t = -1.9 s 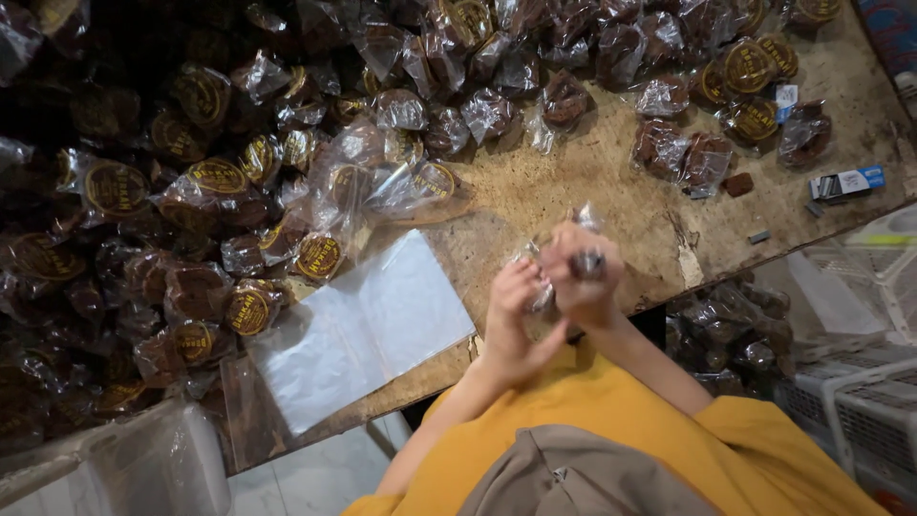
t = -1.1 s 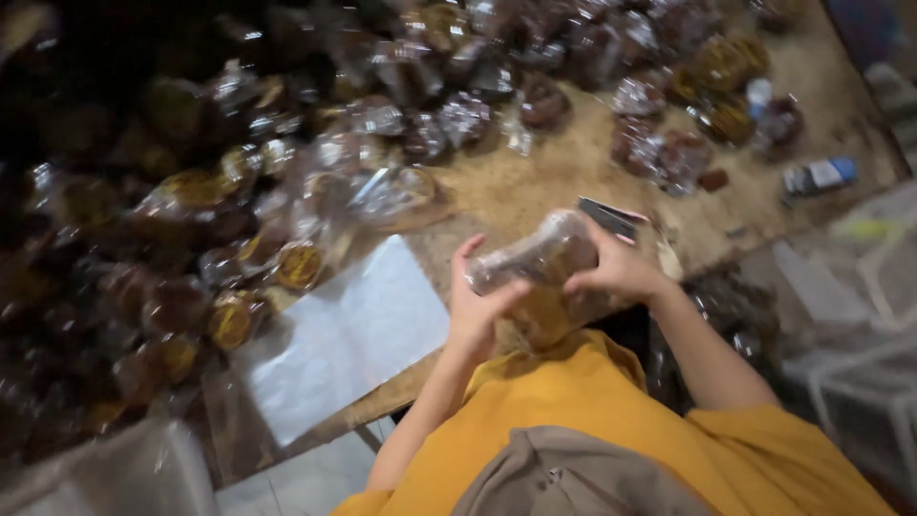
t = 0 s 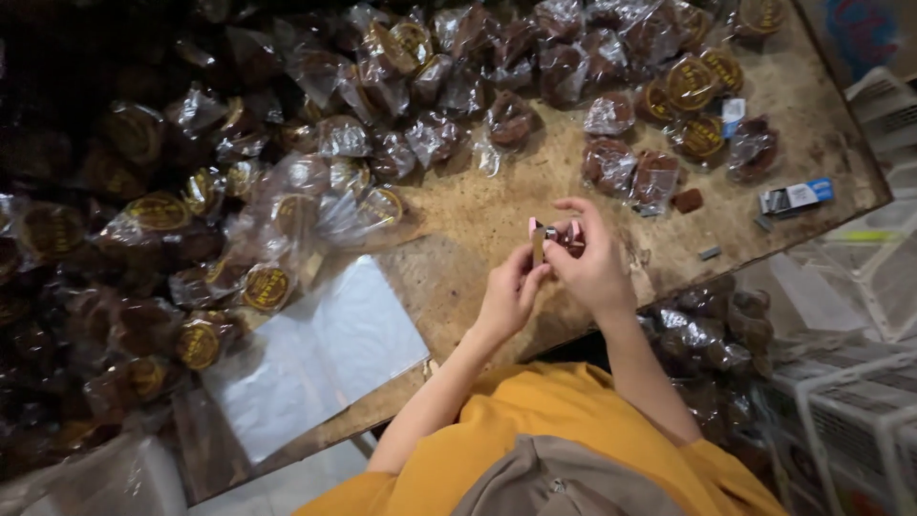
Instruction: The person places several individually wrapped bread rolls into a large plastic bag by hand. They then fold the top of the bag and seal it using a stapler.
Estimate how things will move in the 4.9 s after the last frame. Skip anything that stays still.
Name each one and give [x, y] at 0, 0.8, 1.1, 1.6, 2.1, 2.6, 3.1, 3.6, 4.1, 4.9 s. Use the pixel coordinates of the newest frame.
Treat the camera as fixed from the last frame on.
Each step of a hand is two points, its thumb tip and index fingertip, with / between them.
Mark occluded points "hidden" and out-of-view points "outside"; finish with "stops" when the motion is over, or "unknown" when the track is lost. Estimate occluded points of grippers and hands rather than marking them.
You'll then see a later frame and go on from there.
metal stapler with pink tips: [555, 238] [489, 284] [497, 292] [631, 246] [640, 239] stops
large clear plastic bag: [330, 348] [330, 348] [330, 348] [349, 328] [350, 310] [343, 317] [338, 313] [345, 318] [327, 329] [327, 329]
wrapped bread roll with yellow label: [380, 208] [380, 208] [380, 208] [380, 208] [380, 208] [380, 208] [385, 201] [518, 218] stops
wrapped bread roll with yellow label: [509, 120] [509, 120] [509, 120] [509, 120] [509, 120] [509, 120] [509, 120] [510, 115] [464, 262] [460, 292]
left hand: [551, 266]/[551, 249] [466, 316]/[440, 317] [523, 312]/[497, 248] [412, 308]/[402, 288] [358, 251]/[354, 237] [260, 242]/[253, 232] [440, 342]/[409, 304] [421, 306]/[402, 275] [445, 247]/[450, 252] [480, 298]/[464, 266]
right hand: [548, 245]/[560, 206] [579, 240]/[576, 201] [465, 340]/[484, 241] [598, 247]/[633, 242] [392, 294]/[406, 198] [437, 309]/[442, 292] [389, 213]/[405, 200] [505, 174]/[479, 143] [491, 236]/[490, 230] [462, 282]/[466, 280]

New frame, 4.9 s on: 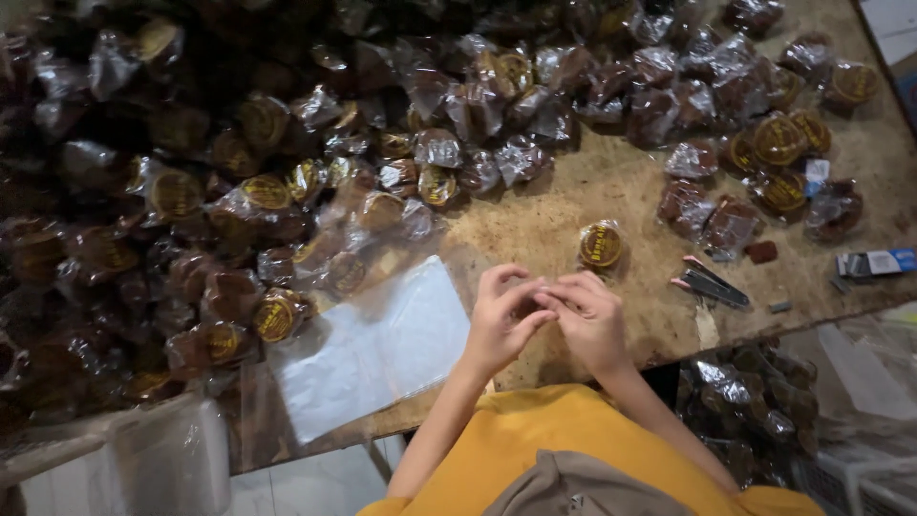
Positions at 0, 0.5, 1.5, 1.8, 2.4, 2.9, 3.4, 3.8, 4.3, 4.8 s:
metal stapler with pink tips: [711, 284] [711, 284] [687, 278] [690, 282] [593, 299] [549, 296] [651, 268] [699, 290] stops
large clear plastic bag: [387, 322] [387, 322] [387, 322] [387, 322] [387, 322] [387, 322] [387, 322] [411, 316] [411, 303] [408, 304]
wrapped bread roll with yellow label: [600, 247] [600, 247] [600, 247] [600, 247] [600, 247] [600, 247] [600, 247] [600, 247] [600, 247] [614, 198]
wrapped bread roll with yellow label: [536, 304] [536, 315] [533, 307] [540, 299] [548, 308] [524, 318] [562, 283] [560, 275] [538, 326] [594, 242]
left hand: [554, 312]/[543, 280] [535, 310]/[530, 302] [525, 305]/[516, 302] [524, 290]/[519, 296] [553, 297]/[551, 307] [531, 321]/[533, 319] [521, 296]/[497, 270] [491, 327]/[461, 294] [471, 315]/[470, 294] [478, 324]/[449, 349]
right hand: [537, 295]/[541, 293] [544, 302]/[539, 294] [666, 296]/[688, 266] [689, 302]/[702, 278] [576, 291]/[575, 296] [519, 288]/[538, 302] [624, 265]/[635, 252] [568, 281]/[583, 253] [521, 342]/[535, 324] [604, 234]/[623, 218]

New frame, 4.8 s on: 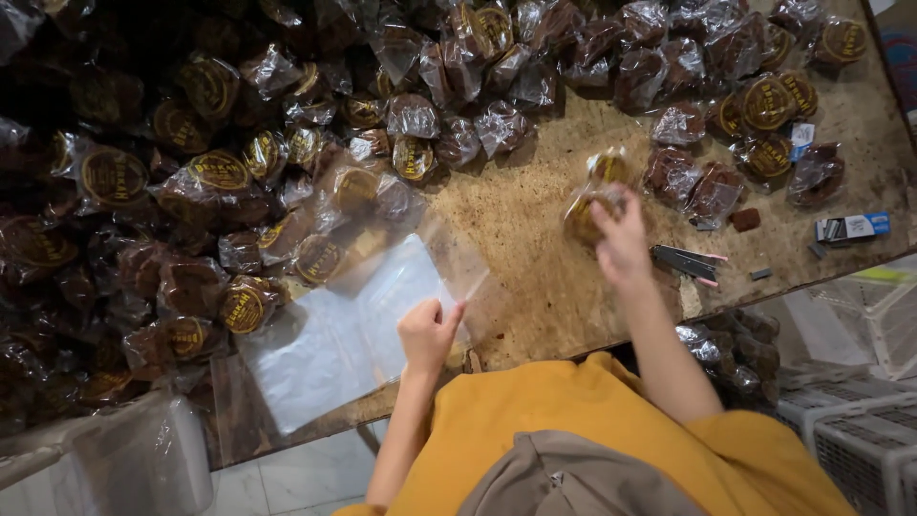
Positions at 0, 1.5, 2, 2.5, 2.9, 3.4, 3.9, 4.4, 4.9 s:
large clear plastic bag: [394, 287] [368, 231] [455, 256] [474, 238] [460, 248] [466, 248] [465, 240] [472, 253] [477, 252]
wrapped bread roll with yellow label: [609, 169] [614, 154] [614, 154] [614, 154] [614, 154] [614, 154] [643, 141] [627, 168] [536, 251]
wrapped bread roll with yellow label: [587, 216] [607, 250] [532, 283] [502, 244] [486, 260] [479, 264] [479, 258] [480, 266] [474, 257]
wrapped brown bread roll: [671, 175] [613, 237] [540, 276] [515, 249] [492, 271] [493, 281] hidden hidden hidden
wrapped brown bread roll: [678, 125] [678, 125] [678, 125] [678, 125] [678, 125] [678, 125] [678, 125] [637, 157] [531, 241]
left hand: [468, 304]/[439, 330] [396, 278]/[405, 270] [506, 298]/[517, 280] [505, 283]/[510, 246] [491, 292]/[435, 246] [474, 269]/[447, 239] [534, 308]/[491, 244] [525, 276]/[526, 241] [536, 273]/[539, 240]
right hand: [597, 207]/[616, 189] [587, 260]/[589, 240] [542, 261]/[531, 262] [507, 262]/[530, 238] [501, 268]/[520, 235] [517, 319]/[496, 276] [599, 155]/[647, 136] [611, 183]/[623, 153] [533, 258]/[539, 239]

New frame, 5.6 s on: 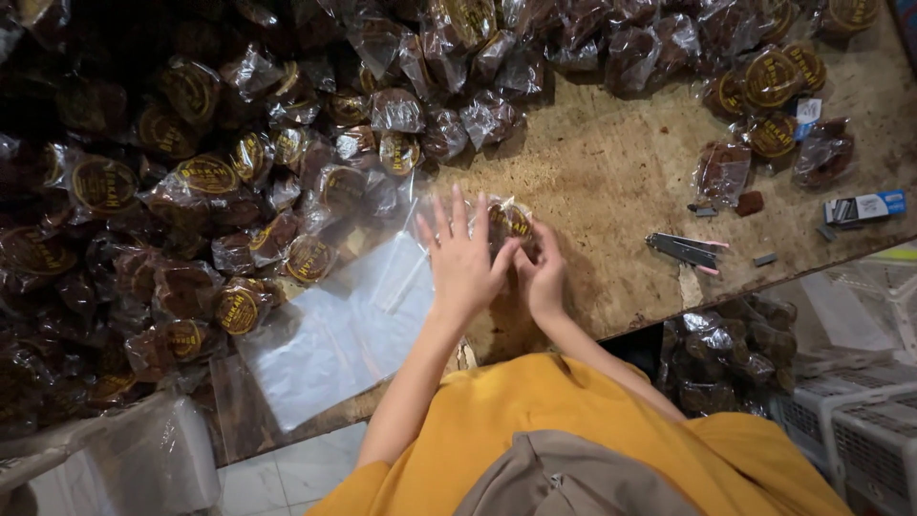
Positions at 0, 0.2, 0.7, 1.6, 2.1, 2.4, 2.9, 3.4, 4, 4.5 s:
large clear plastic bag: [466, 251] [469, 254] [467, 260] [448, 247] [430, 248] [426, 244] [443, 248] [452, 254] [463, 245] [470, 246]
wrapped bread roll with yellow label: [509, 225] [498, 226] [473, 229] [453, 211] [439, 209] [438, 212] [441, 208] stops
wrapped bread roll with yellow label: [446, 259] [443, 261] [432, 261] hidden hidden hidden hidden hidden [419, 254] [424, 253]
wrapped bread roll with yellow label: [467, 20] [467, 20] [467, 20] [467, 20] [467, 20] [481, 17] [445, 12] [464, 36] [598, 202] [563, 280]
left hand: [521, 241]/[485, 194] [525, 210]/[519, 204] [564, 253]/[560, 221] [488, 244]/[458, 201] [479, 238]/[447, 195] [472, 238]/[447, 197] [479, 237]/[448, 194] [486, 242]/[452, 195] [545, 271]/[550, 251] [494, 278]/[504, 248]
right hand: [508, 243]/[526, 220] [507, 244]/[515, 229] [503, 271]/[506, 267] [495, 272]/[484, 259] [518, 45]/[500, 52] [476, 38]/[475, 33] outside [462, 40]/[479, 29] [577, 219]/[600, 187] [561, 300]/[538, 245]

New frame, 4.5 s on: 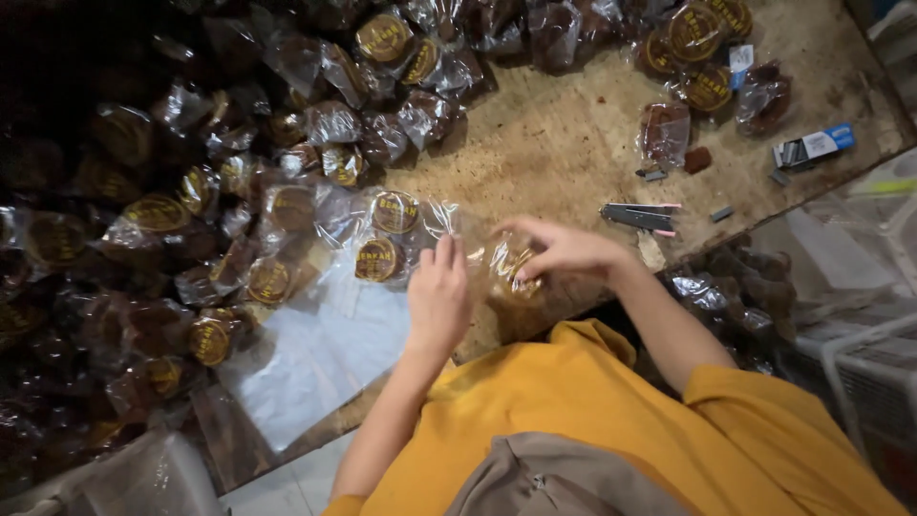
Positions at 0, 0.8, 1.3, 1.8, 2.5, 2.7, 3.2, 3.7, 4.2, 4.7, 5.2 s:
large clear plastic bag: [423, 247] [446, 262] [470, 258] [478, 253] [458, 233] [451, 239] [441, 232] [442, 234] [438, 233] [441, 230] [419, 236]
wrapped bread roll with yellow label: [394, 212] [407, 218] [415, 203] [420, 191] [388, 172] [386, 172] [393, 177] [392, 177] [392, 174] [390, 177] [384, 180]
wrapped bread roll with yellow label: [377, 259] [388, 257] hidden hidden hidden [357, 224] [367, 223] [366, 220] [368, 221] [366, 222] [358, 224]
wrapped bread roll with yellow label: [514, 267] [437, 252] [454, 242] [452, 237] [436, 228] [431, 226] [419, 219] [419, 219] [418, 220] [418, 220] [409, 225]
wrapped bread roll with yellow label: [695, 32] [695, 32] [695, 32] [695, 32] [695, 32] [695, 32] [590, 31] [543, 95] [543, 147] [559, 131] [559, 131]
wrapped brown bread roll: [663, 135] [663, 135] [663, 135] [663, 135] [663, 135] [663, 135] [663, 135] [663, 135] [663, 135] [626, 132] [540, 291]
left hand: [451, 274]/[455, 244] [509, 325]/[525, 307] [445, 222]/[446, 196] [461, 221]/[450, 181] [439, 207]/[424, 169] [444, 206]/[427, 162] [542, 301]/[541, 260] [515, 286]/[523, 272] [515, 287]/[528, 287] [508, 294]/[511, 285] [502, 296]/[511, 263]
right hand: [513, 287]/[488, 235] [438, 274]/[449, 225] [453, 251]/[457, 207] [472, 273]/[489, 255] [600, 231]/[587, 217] [712, 100]/[715, 100] [574, 41]/[587, 13] [525, 122]/[540, 79] [527, 163]/[541, 134] [607, 147]/[642, 129] [540, 267]/[534, 246]

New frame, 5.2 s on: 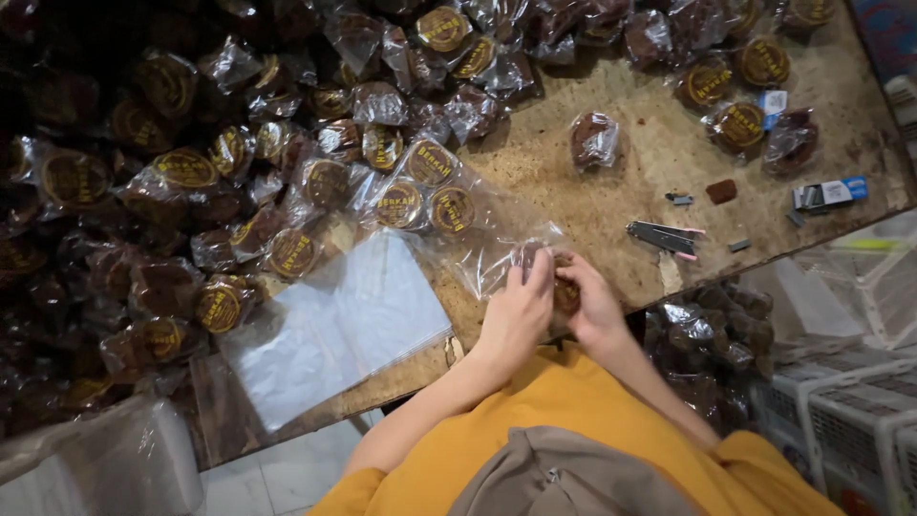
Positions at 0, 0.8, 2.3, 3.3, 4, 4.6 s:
large clear plastic bag: [456, 222] [474, 228] [485, 221] [476, 229] [473, 230] [486, 243]
wrapped bread roll with yellow label: [430, 162] [430, 173] [417, 177] [408, 183] [408, 180] [415, 185]
wrapped bread roll with yellow label: [397, 202] [406, 216] [407, 227] [397, 233] stops
wrapped bread roll with yellow label: [595, 142] [595, 142] [595, 142] [640, 236] [534, 258] hidden
wrapped brown bread roll: [560, 294] [517, 225] [504, 198] [498, 203] [494, 207] [497, 219]
wrapped bread roll with yellow label: [738, 126] [738, 126] [739, 125] [632, 224] [533, 253] [512, 271]
left hand: [530, 292]/[545, 259] [527, 262]/[529, 221] [600, 298]/[595, 232] [553, 274]/[566, 248] [537, 315]/[530, 318] [556, 329]/[508, 261]
right hand: [561, 271]/[557, 250] [515, 250]/[541, 208] [726, 137]/[754, 72] [634, 224]/[629, 206] [529, 260]/[552, 232] [536, 271]/[531, 267]

